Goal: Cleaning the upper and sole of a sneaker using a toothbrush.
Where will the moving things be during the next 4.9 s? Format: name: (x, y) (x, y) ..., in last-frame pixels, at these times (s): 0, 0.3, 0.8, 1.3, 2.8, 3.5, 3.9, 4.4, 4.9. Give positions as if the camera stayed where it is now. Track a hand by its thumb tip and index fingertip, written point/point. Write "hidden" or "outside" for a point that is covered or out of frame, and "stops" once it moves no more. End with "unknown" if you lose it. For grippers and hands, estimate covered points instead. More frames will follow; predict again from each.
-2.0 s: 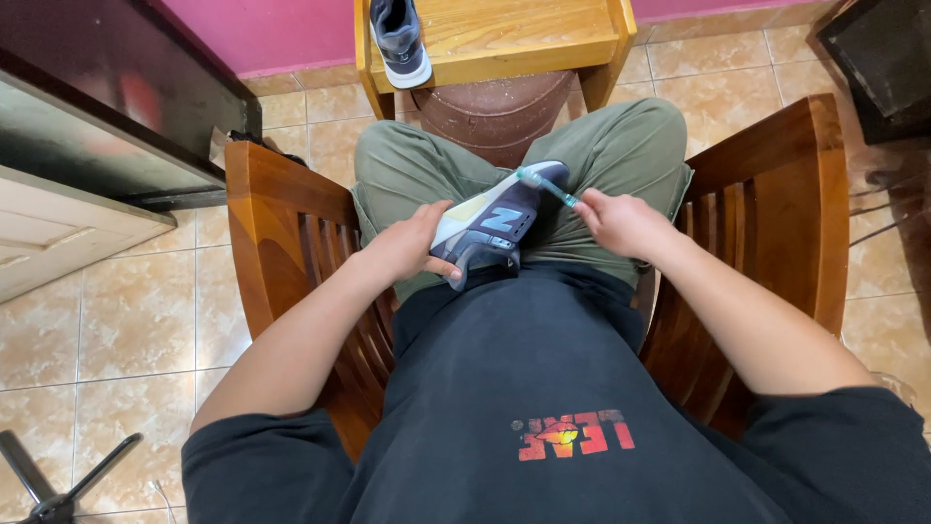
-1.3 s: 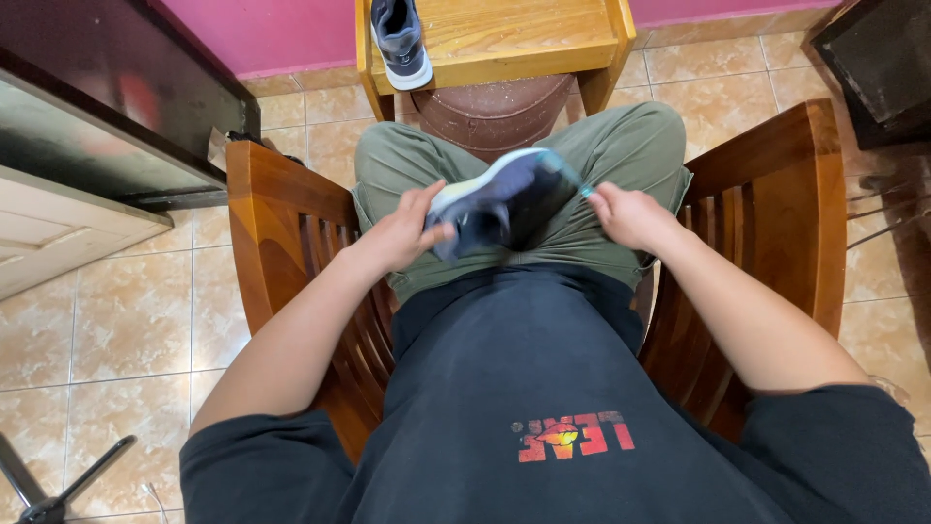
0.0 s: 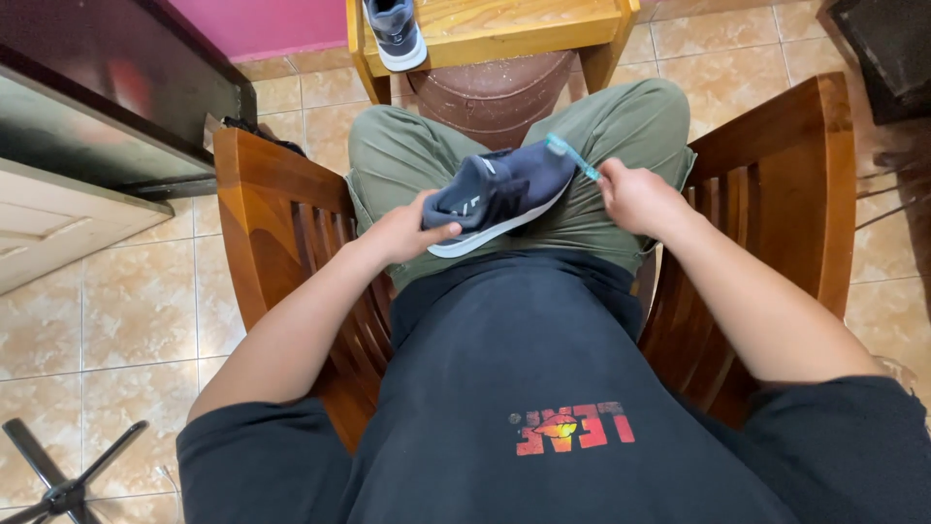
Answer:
teal toothbrush: (577, 160) (580, 157) (559, 177) (567, 142) (544, 215) (532, 186) (529, 201) (537, 191) (535, 213)
left hand: (468, 227)/(446, 197) (460, 217)/(455, 233) (445, 200)/(435, 219) (436, 191)/(423, 192) (448, 273)/(425, 188) (448, 268)/(426, 177) (446, 260)/(445, 180) stops
right hand: (592, 191)/(594, 189) (600, 182)/(601, 181) (597, 196)/(597, 195) (600, 179)/(599, 172) (589, 240)/(597, 246) (556, 223)/(568, 221) (560, 211)/(571, 210) (565, 208)/(572, 211) (574, 218)/(579, 217)

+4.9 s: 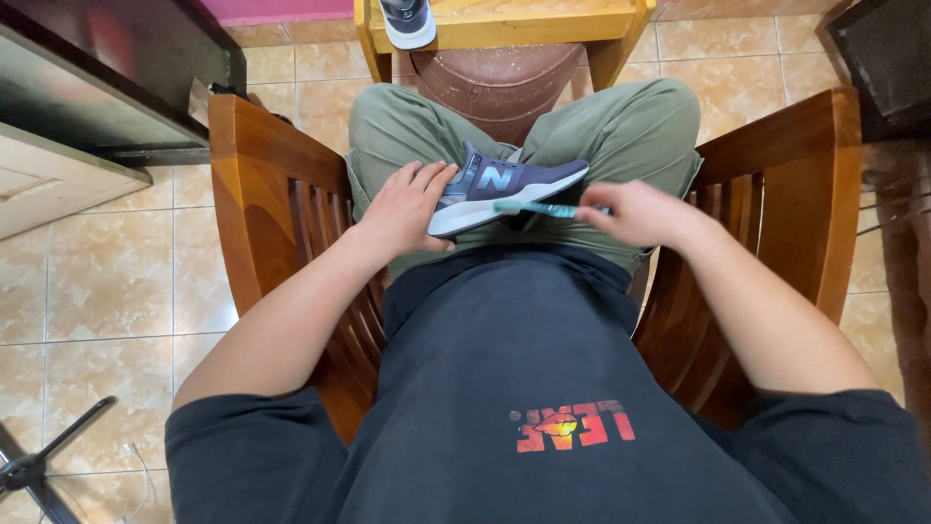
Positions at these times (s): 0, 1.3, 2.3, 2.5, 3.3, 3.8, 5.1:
teal toothbrush: (543, 208) (551, 165) stops
right hand: (582, 216)/(586, 216) (590, 189)/(580, 192) stops

